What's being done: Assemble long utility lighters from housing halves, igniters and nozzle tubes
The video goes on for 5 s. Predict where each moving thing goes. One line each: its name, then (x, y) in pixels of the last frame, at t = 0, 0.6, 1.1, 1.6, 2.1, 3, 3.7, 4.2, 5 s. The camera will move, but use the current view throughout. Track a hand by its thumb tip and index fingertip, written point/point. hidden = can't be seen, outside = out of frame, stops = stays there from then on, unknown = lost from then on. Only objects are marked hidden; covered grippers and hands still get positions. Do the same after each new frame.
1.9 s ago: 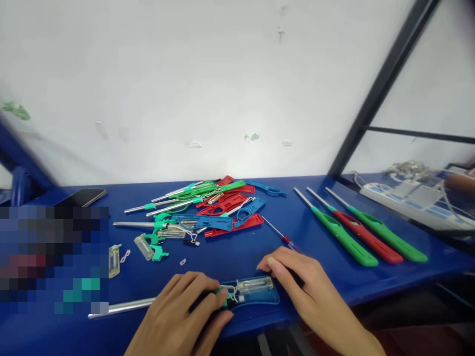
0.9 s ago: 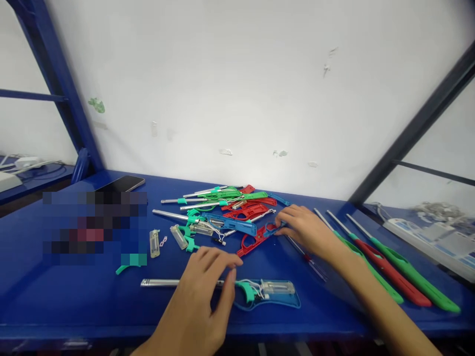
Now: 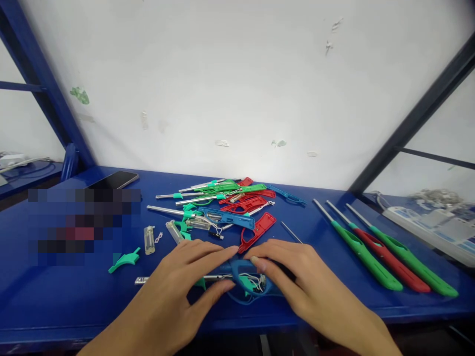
blue utility lighter with metal nozzle: (223, 282) (225, 280) (228, 283) (227, 284) (227, 283) (236, 274) (229, 271) (231, 287) (221, 290)
blue housing cover half: (254, 273) (261, 275) (264, 282) (264, 284) (263, 283) (264, 275) (257, 274) (257, 287) (252, 284)
left hand: (225, 269)/(238, 251) (216, 256)/(232, 251) (220, 268)/(230, 276) (218, 272)/(230, 277) (216, 267)/(228, 280) (226, 277)/(236, 263) (206, 260)/(211, 269) (211, 277)/(213, 309) (208, 296)/(220, 277)
right hand: (254, 261)/(242, 267) (270, 292)/(256, 264) (267, 296)/(260, 269) (267, 291)/(257, 269) (265, 289)/(255, 265) (272, 285)/(263, 273) (276, 283)/(268, 274) (284, 292)/(269, 283) (274, 292)/(255, 272)

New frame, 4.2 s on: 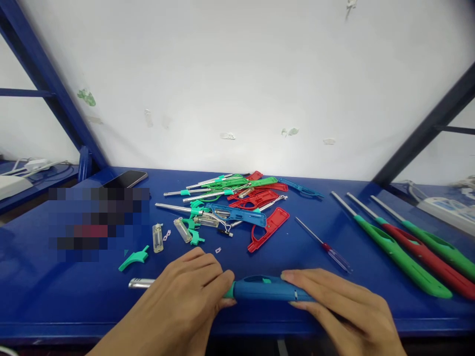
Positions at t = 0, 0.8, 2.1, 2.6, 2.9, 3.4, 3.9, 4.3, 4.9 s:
blue utility lighter with metal nozzle: (241, 289) (231, 290) (234, 281) stops
small purple-handled screwdriver: (324, 245) (324, 245) (317, 238) (320, 240) (319, 242) (355, 238) (462, 310) (458, 302) (443, 302)
tiny screw: hidden hidden hidden hidden (206, 209) (265, 228) (300, 235) (317, 258) (315, 257)
left hand: (219, 279)/(222, 313) (219, 296)/(230, 277) (193, 223)/(195, 231) (188, 222)/(190, 232) (205, 213)/(202, 221) (269, 227)/(257, 226) (310, 234)/(294, 239) (331, 254)/(312, 260) (321, 253)/(303, 260)
right hand: (302, 296)/(285, 285) (290, 295)/(268, 273) (321, 252)/(312, 243) (324, 248)/(312, 241) (332, 249)/(314, 248) (365, 243)/(342, 227) (431, 291)/(403, 304) (425, 282)/(401, 302) (409, 281)/(391, 301)

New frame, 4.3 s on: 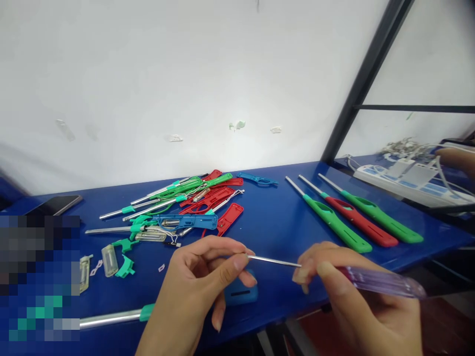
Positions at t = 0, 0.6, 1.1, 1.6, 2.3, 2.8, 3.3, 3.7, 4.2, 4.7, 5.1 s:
blue utility lighter with metal nozzle: (148, 312) (148, 312) (148, 312) (148, 312) (171, 305) (166, 304) stops
small purple-handled screwdriver: (341, 273) (336, 277) (343, 276) (338, 275) (310, 260) (271, 260) (261, 251) (244, 263) (236, 265) (229, 274) (226, 275)
tiny screw: (247, 256) (247, 255) (248, 259) (251, 265) hidden hidden hidden hidden hidden hidden hidden
left hand: (254, 249)/(248, 258) (247, 250)/(241, 260) (252, 253)/(243, 264) (250, 254)/(246, 263) (248, 274)/(268, 254) (242, 272)/(260, 261) (237, 284)/(257, 263) (241, 279)/(261, 283) (239, 275)/(264, 278) (236, 277)/(266, 272) (239, 274)/(265, 274)
right hand: (316, 261)/(305, 285) (311, 261)/(301, 285) (322, 260)/(309, 282) (321, 261)/(311, 288) (304, 253)/(304, 234) (266, 262)/(263, 241) (258, 255)/(258, 213) (252, 263)/(231, 240) (254, 256)/(232, 233) (253, 258)/(221, 249) (251, 257)/(222, 248)

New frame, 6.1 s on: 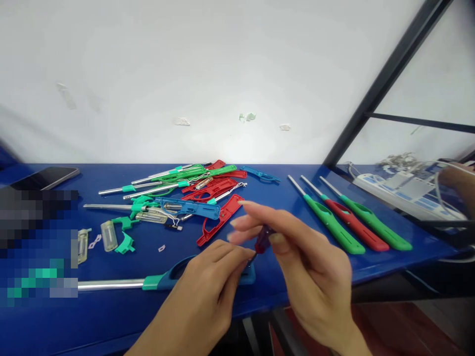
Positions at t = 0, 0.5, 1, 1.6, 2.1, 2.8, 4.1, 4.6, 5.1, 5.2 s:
blue utility lighter with metal nozzle: (167, 279) (168, 279) (167, 279) (166, 280) (164, 283) (168, 279) (158, 283) (179, 300) (226, 228) (227, 224)
small purple-handled screwdriver: (260, 245) (263, 237) (258, 248) (255, 250) (262, 252) (262, 248) (278, 220) stops
left hand: (242, 262)/(260, 270) (240, 260)/(259, 270) (236, 261)/(264, 259) (232, 264)/(259, 268) (231, 270)/(261, 260) (231, 266)/(261, 260) (221, 267)/(252, 259) (167, 295)/(195, 268) (156, 279)/(177, 273) (157, 279)/(175, 273)
right hand: (264, 235)/(241, 214) (251, 233)/(251, 219) (261, 237)/(242, 227) (254, 242)/(242, 238) (271, 235)/(250, 221) (267, 240)/(242, 226) (279, 226)/(279, 218) (207, 313)/(191, 283) (241, 252)/(241, 224) (240, 250)/(239, 233)

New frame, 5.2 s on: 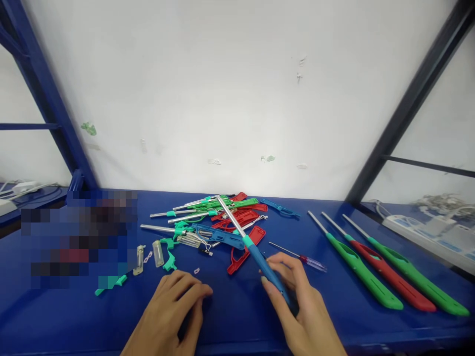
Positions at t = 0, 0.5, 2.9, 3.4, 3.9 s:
blue utility lighter with metal nozzle: (257, 254) (255, 257) (388, 268) stops
red housing half: (246, 249) (246, 249) (249, 272) (249, 277) (250, 276)
right hand: (267, 282)/(265, 266) (265, 281)/(279, 292) (253, 290)/(242, 281) stops

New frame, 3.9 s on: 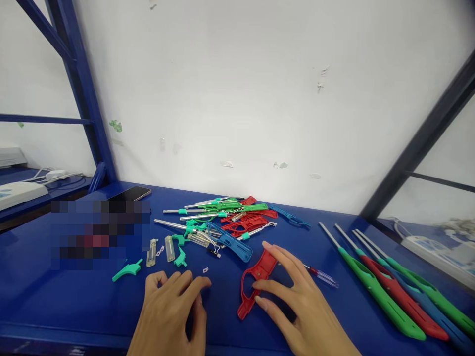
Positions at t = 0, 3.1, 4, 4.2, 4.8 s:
red housing half: (257, 279) (247, 288) (257, 303) (256, 306) (255, 308)
nozzle tube with green collar and igniter wires: (190, 228) (209, 281) (204, 294) (205, 296) (207, 302)
left hand: (195, 292)/(208, 282) (212, 288)/(211, 269) (214, 297)/(215, 281) (213, 297)/(218, 286) (210, 304)/(221, 296)
right hand: (262, 296)/(250, 286) (263, 288)/(251, 263) (260, 298)/(256, 278) (266, 293)/(260, 296) (267, 299)/(264, 312)

